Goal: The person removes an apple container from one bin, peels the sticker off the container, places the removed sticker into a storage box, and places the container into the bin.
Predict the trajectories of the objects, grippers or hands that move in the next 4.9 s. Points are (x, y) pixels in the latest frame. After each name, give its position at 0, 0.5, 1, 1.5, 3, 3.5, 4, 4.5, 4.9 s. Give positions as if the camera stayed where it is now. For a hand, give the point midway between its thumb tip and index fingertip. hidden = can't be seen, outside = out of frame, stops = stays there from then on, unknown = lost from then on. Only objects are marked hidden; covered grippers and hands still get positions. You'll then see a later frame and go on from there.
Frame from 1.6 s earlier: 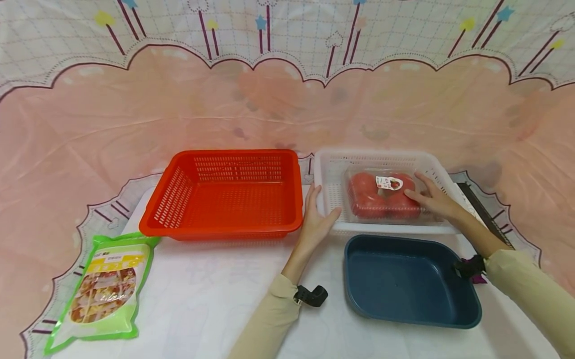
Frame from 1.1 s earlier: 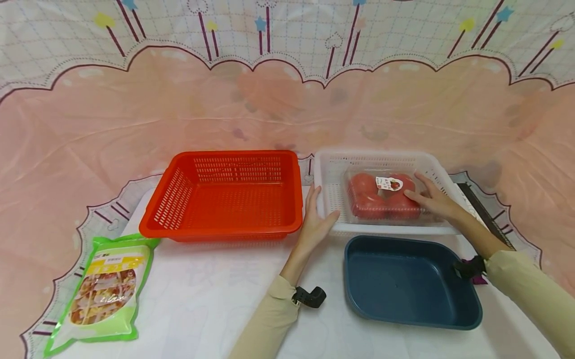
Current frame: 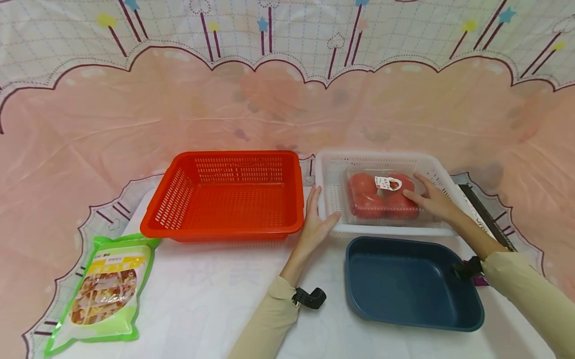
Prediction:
right hand: (404, 183) (404, 182) (404, 182) (404, 182) (405, 178) (406, 178) (411, 176) (414, 175) (416, 173)

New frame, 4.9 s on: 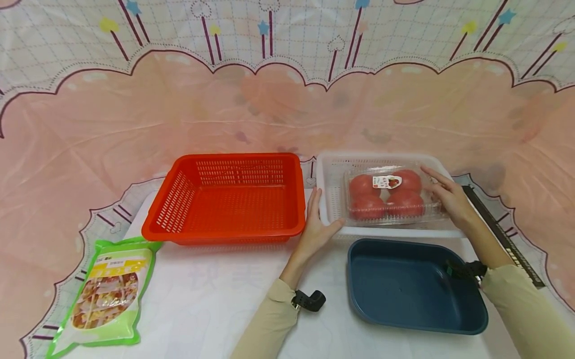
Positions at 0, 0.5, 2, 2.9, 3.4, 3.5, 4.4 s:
white printed sticker: (387, 182) (388, 182) (384, 180) (390, 175) (394, 171) stops
left hand: (326, 202) (325, 201) (325, 203) (326, 201) (326, 200) (326, 200) (342, 159)
right hand: (417, 174) (418, 174) (418, 172) (424, 173) (430, 171) stops

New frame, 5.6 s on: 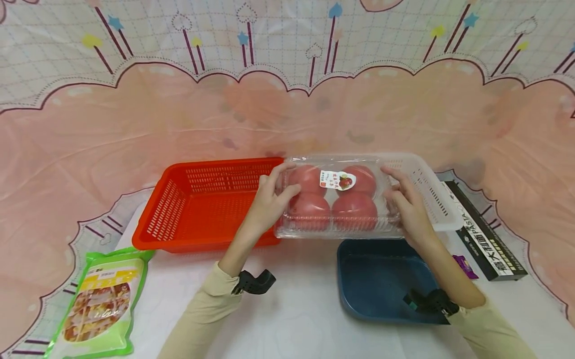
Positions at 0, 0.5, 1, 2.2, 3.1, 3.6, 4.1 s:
clear plastic container of red fruit: (335, 197) (321, 203) (311, 211) (279, 241) (246, 275) (240, 291) (223, 299)
white printed sticker: (337, 181) (324, 187) (313, 194) (280, 222) (249, 255) (241, 271) (226, 279)
left hand: (292, 175) (279, 181) (268, 191) (233, 222) (200, 254) (196, 270) (180, 278)
right hand: (377, 179) (362, 185) (350, 194) (318, 222) (286, 254) (277, 270) (261, 278)

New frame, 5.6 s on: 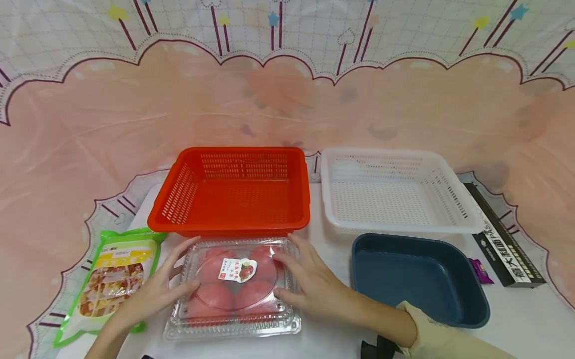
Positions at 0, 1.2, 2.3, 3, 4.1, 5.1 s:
right hand: (267, 273) (220, 267) (221, 266) (219, 263) (216, 270) (215, 269)

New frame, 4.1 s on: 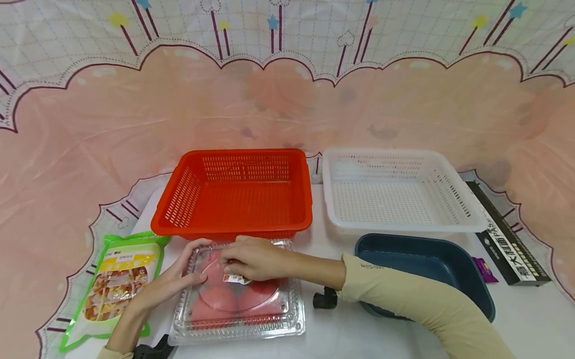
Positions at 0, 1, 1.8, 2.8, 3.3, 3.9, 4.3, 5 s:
white printed sticker: (237, 276) (237, 276) (236, 277) (314, 278) (386, 278) (382, 275) (379, 275) (375, 275)
right hand: (220, 273) (219, 271) (218, 269) (294, 271) (364, 273) (362, 270) stops

